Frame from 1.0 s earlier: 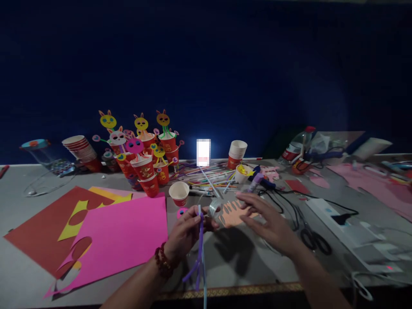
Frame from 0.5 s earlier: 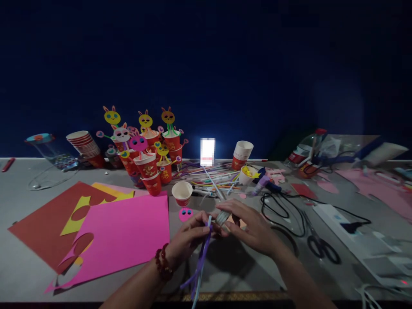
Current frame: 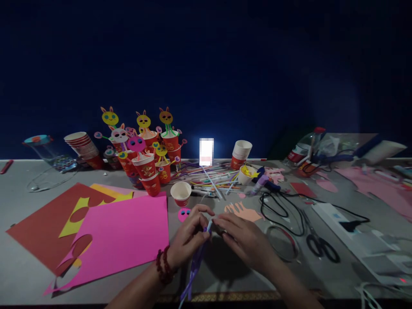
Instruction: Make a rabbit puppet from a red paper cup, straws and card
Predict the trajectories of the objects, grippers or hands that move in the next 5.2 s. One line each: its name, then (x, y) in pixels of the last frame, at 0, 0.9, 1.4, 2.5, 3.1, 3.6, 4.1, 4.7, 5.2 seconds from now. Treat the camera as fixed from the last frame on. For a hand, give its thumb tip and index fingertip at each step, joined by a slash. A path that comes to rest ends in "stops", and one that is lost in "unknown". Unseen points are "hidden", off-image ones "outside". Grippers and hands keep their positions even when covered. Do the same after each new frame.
small clear tape roll: (218, 222) (221, 218) (222, 216) (256, 203) stops
bundle of purple and pale blue straws: (200, 251) (203, 266) (203, 264) (204, 250) (208, 241) (205, 237) (210, 239) stops
left hand: (209, 234)/(207, 235) (209, 246)/(212, 245) (207, 240)/(209, 239) (209, 227)/(207, 231) (209, 219)/(206, 217) (205, 218)/(201, 213) (210, 222)/(211, 216) (205, 213)/(200, 215) (204, 212)/(203, 216)
right hand: (226, 232)/(213, 224) (222, 224)/(219, 213) (222, 221)/(221, 212) (257, 206)/(257, 206) (219, 218)/(219, 217) (209, 217)/(211, 216) (210, 222)/(215, 218) (205, 224)/(212, 227) (205, 224)/(214, 230)

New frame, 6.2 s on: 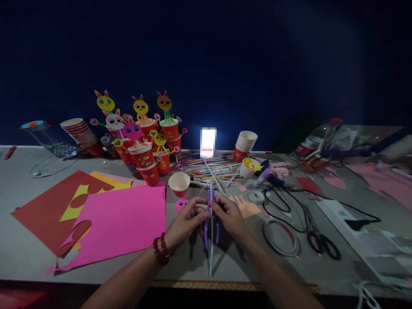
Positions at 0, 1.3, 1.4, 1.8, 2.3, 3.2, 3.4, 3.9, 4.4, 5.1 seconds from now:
bundle of purple and pale blue straws: (212, 219) (217, 207) (217, 204) (254, 197) (231, 201) (229, 205) (229, 207) (228, 212) stops
red paper cup: (180, 185) (180, 186) (182, 185) (203, 206) (201, 207) (209, 216) (207, 215) (206, 214) stops
left hand: (209, 211)/(208, 204) (186, 195)/(173, 172) (187, 192)/(180, 174) (200, 219)/(206, 192) (200, 219)/(205, 193) (204, 232)/(209, 201) (204, 232)/(208, 201) (205, 230)/(206, 199) (204, 229)/(205, 198) (208, 232)/(209, 199)
right hand: (210, 202)/(218, 211) (224, 194)/(226, 195) (228, 193)/(229, 193) (257, 200)/(258, 193) (233, 204)/(228, 198) (220, 204)/(216, 202) (220, 203)/(217, 203) (217, 207)/(215, 208) (213, 209)/(212, 209) (207, 214)/(207, 212)

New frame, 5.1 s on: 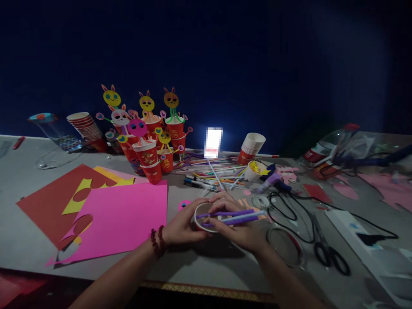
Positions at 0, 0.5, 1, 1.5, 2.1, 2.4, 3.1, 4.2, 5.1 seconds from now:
bundle of purple and pale blue straws: (232, 219) (230, 217) (227, 213) (228, 214) (216, 206) (216, 206) (215, 201) (214, 197) (224, 206)
left hand: (210, 236)/(213, 202) (212, 232)/(215, 201) (214, 233)/(216, 201) (213, 231)/(213, 199) (212, 242)/(208, 196) (204, 239)/(209, 200) (197, 220)/(202, 199) (196, 214)/(203, 200) (202, 221)/(206, 202)
right hand: (211, 218)/(211, 216) (205, 216)/(205, 217) (205, 216)/(205, 215) (204, 218)/(204, 216) (213, 207)/(211, 202) (214, 210)/(206, 206) (216, 201)/(218, 203) (212, 214)/(206, 211) (210, 213)/(210, 205)

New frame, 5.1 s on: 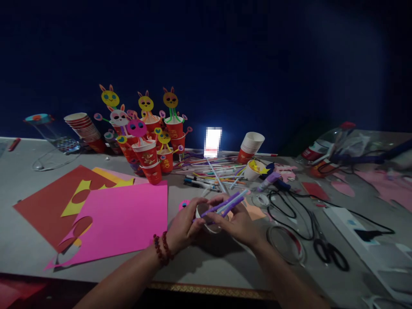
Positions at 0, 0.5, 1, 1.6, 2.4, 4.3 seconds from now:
bundle of purple and pale blue straws: (225, 205) (225, 210) (218, 206) (217, 209) (214, 211) (206, 197)
red paper cup: (208, 218) (212, 226) (210, 225) (211, 234) (211, 241) (199, 223)
left hand: (203, 220)/(207, 201) (209, 239)/(213, 202) (199, 219)/(207, 195) (201, 222)/(214, 203) (202, 228)/(215, 201) (187, 197)/(198, 191)
right hand: (212, 212)/(211, 204) (207, 219)/(207, 219) (215, 214)/(219, 214) (212, 210)/(210, 211) (208, 214)/(207, 215) (218, 209)/(215, 207)

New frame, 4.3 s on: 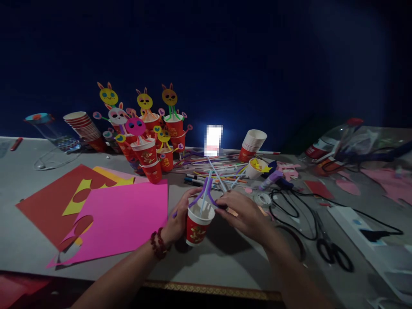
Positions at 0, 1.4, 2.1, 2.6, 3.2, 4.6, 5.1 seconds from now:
bundle of purple and pale blue straws: (206, 197) (210, 209) (212, 207) (214, 216) (212, 208) (210, 203) (213, 205)
red paper cup: (199, 222) (209, 236) (207, 231) (205, 231) (206, 231) (205, 229) (206, 235)
left hand: (186, 197)/(198, 190) (205, 221)/(213, 197) (203, 216)/(210, 196) (204, 214)/(210, 197) (202, 214)/(210, 199) (197, 208)/(207, 197) (196, 208)/(209, 198)
right hand: (218, 208)/(214, 207) (212, 222)/(208, 220) (222, 221)/(219, 230) (221, 226)/(219, 235) (220, 222)/(218, 229) (214, 219)/(217, 218) (214, 206)/(216, 208)

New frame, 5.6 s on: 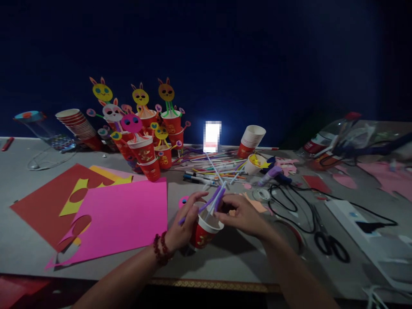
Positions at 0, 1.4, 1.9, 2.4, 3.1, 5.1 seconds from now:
bundle of purple and pale blue straws: (213, 204) (211, 211) (209, 210) (211, 209) (198, 198) (197, 197)
red paper cup: (205, 229) (211, 235) (210, 235) (211, 231) (197, 221) (194, 220)
left hand: (196, 203)/(207, 194) (211, 246)/(211, 192) (211, 243)/(212, 193) (210, 233)/(208, 193) (193, 213)/(200, 187) (190, 211)/(201, 194)
right hand: (215, 213)/(221, 218) (213, 202)/(216, 210) (212, 203)/(216, 210) (212, 203)/(218, 209) (215, 215)/(208, 205) (290, 172)/(287, 170)

